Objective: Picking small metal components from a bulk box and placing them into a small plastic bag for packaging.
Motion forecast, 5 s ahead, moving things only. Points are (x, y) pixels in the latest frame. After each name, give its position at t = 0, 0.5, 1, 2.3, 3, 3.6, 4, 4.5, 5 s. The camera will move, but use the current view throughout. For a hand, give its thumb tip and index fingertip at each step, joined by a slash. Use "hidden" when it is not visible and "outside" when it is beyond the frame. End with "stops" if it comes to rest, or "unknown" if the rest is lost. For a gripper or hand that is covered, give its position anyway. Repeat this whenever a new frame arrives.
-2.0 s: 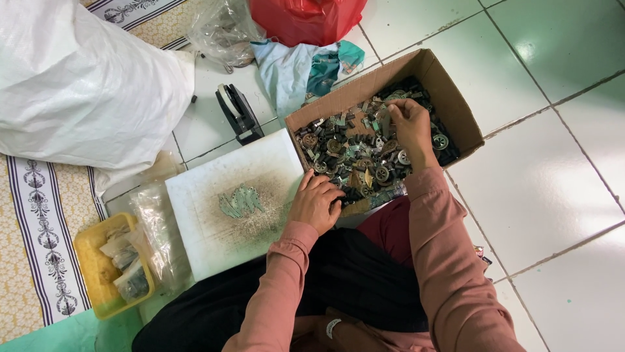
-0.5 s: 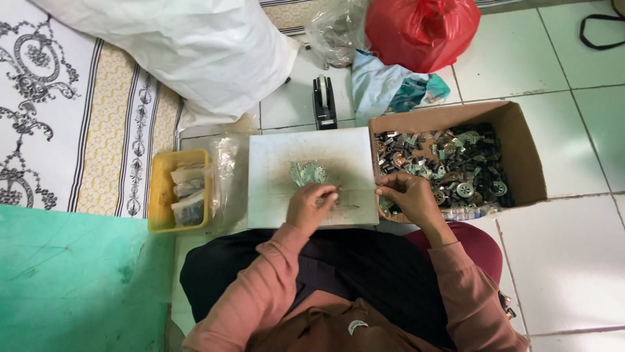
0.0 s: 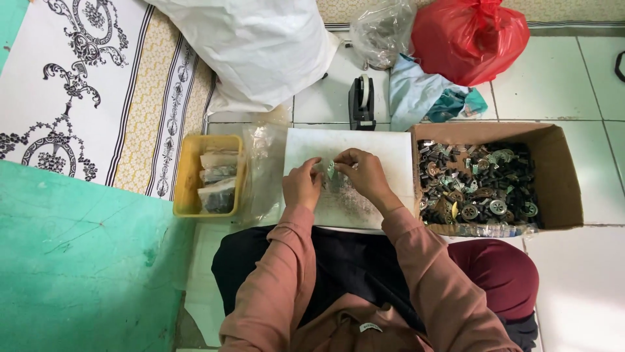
small clear plastic bag: hidden hidden hidden (263, 165) (261, 162) (345, 172) (262, 187) (315, 220) (299, 205)
bunch of small flat silver metal pieces: (330, 173) (326, 178) (344, 175) stops
left hand: (321, 174)/(318, 161) (325, 175)/(318, 160) (331, 181)/(332, 169) (300, 189)/(287, 176) (273, 172)/(236, 146) (293, 194)/(293, 186) (249, 188)/(244, 197) (318, 210)/(317, 206) (306, 200)/(306, 195)
right hand: (337, 167)/(338, 160) (326, 164)/(329, 159) (360, 177)/(362, 169) (277, 139)/(274, 123) (264, 152)/(262, 148) (397, 139)/(397, 133) (386, 174)/(397, 156) (317, 222)/(320, 213) (365, 189)/(346, 169)

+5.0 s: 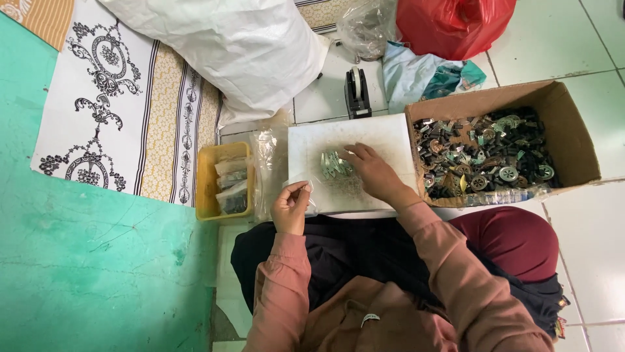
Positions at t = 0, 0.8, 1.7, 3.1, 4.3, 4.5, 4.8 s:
small clear plastic bag: (303, 196) (303, 198) (318, 181) (324, 182) (299, 171) (308, 171) (316, 175)
bunch of small flat silver metal pieces: (336, 164) (341, 166) (346, 175) stops
left hand: (307, 189)/(307, 185) (309, 191)/(309, 186) (326, 166)/(325, 163) (307, 147)/(300, 126) (285, 163)/(296, 161) (292, 162)/(303, 162) (301, 162)/(314, 161)
right hand: (363, 173)/(342, 156) (367, 177)/(368, 166) (364, 155)/(365, 145) (333, 176)/(337, 169) (363, 183)/(363, 177) stops

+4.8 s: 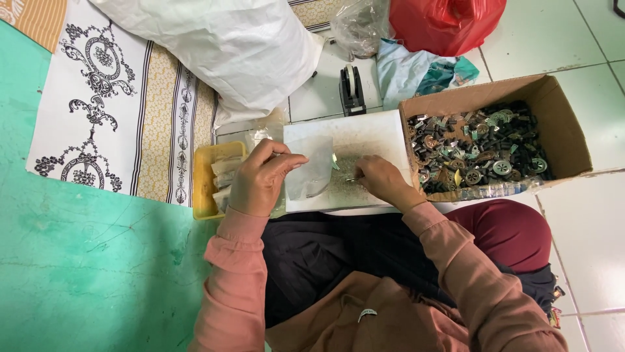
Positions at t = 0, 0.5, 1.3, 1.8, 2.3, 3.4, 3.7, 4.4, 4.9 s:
small clear plastic bag: (311, 170) (312, 169) (307, 168) (301, 169) (325, 170) stops
bunch of small flat silver metal pieces: (336, 166) (336, 166) (336, 166) (333, 163) (359, 170) (359, 179) (359, 179) (358, 171) (356, 173)
left hand: (295, 157)/(307, 156) (297, 158)/(307, 159) (290, 163)/(300, 166) (283, 161)/(295, 162) (307, 157)/(318, 159) (319, 160)/(325, 163) stops
right hand: (360, 182)/(360, 174) (361, 168)/(362, 162) (318, 122)/(311, 116) (337, 173)/(331, 164) (374, 174)/(373, 161) (367, 117)/(376, 111) (333, 149)/(331, 144) (355, 186)/(368, 161) (362, 180)/(365, 169)

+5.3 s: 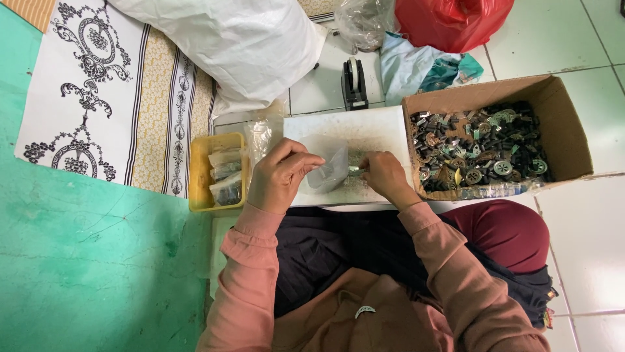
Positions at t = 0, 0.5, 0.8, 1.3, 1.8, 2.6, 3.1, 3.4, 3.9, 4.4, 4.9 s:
small clear plastic bag: (328, 170) (327, 173) (328, 177) (324, 173) (326, 169) (323, 167) (326, 173) (325, 173) (323, 179) (321, 164) (362, 158)
bunch of small flat silver metal pieces: (356, 170) (368, 137) (323, 145) (320, 185) (324, 181) (321, 183) (324, 187) (321, 188) (319, 190) (320, 188) (337, 192)
left hand: (317, 157)/(325, 162) (317, 157)/(324, 162) (319, 157)/(324, 163) (314, 158)/(320, 163) (318, 154)/(325, 161) (320, 157)/(326, 162) (320, 162)/(325, 166) (316, 164)/(321, 169) (315, 164)/(318, 171) (331, 189)/(299, 145) (345, 191)/(328, 174)
right hand: (365, 176)/(365, 168) (364, 138)/(370, 135) (326, 141)/(330, 137) (355, 142)/(357, 139) (357, 175)/(357, 168) (367, 181)/(368, 172) (364, 183)/(364, 175) (364, 176)/(363, 169) (314, 158)/(315, 151) (315, 173)/(318, 167) (393, 119)/(399, 115)

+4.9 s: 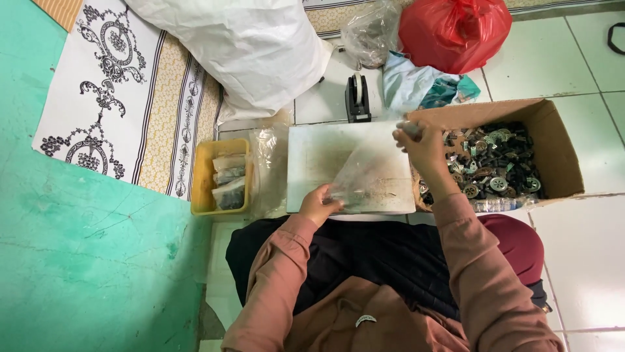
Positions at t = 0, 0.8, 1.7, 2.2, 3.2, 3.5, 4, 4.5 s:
small clear plastic bag: (363, 168) (361, 174) (358, 163) (361, 165) (357, 174) (359, 177) (356, 178) (357, 184)
bunch of small flat silver metal pieces: (339, 199) (360, 201) (362, 189) (366, 180) (356, 185) stops
left hand: (346, 200)/(329, 183) (352, 205)/(342, 190) (363, 191)/(362, 175) (363, 181)/(363, 159) (346, 170)/(345, 162) (346, 174)/(344, 163) (346, 163)/(334, 145) (335, 166)/(341, 165)
right hand: (395, 131)/(401, 128) (376, 132)/(384, 130) (363, 189)/(364, 161) (360, 141)/(375, 122) (359, 178)/(360, 169) (366, 157)/(367, 143) (364, 160)/(364, 152) (368, 168)/(362, 161)

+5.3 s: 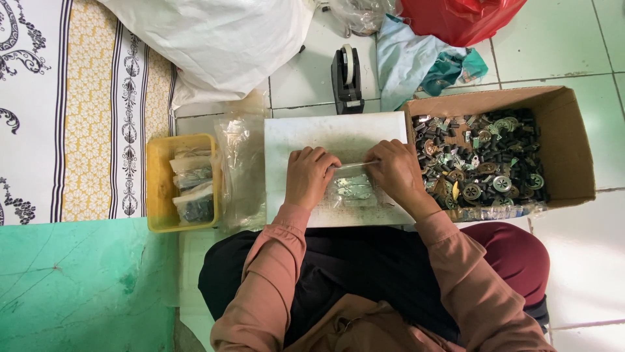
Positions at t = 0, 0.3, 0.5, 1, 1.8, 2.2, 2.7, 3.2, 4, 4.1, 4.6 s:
strip of clear tape: hidden hidden hidden hidden (354, 102) (358, 105) (352, 151) (355, 172) stops
left hand: (331, 169)/(334, 166) (326, 174)/(336, 171) (340, 173)/(342, 170) stops
right hand: (368, 168)/(369, 161) (370, 167)/(365, 169) (372, 171)/(363, 174) (375, 101)/(377, 92) (356, 102)/(366, 89) (365, 111)/(379, 97) (364, 148)/(363, 144) (362, 177)/(362, 173) (356, 179)/(357, 176) (357, 179)/(358, 175) (352, 179)/(362, 160)

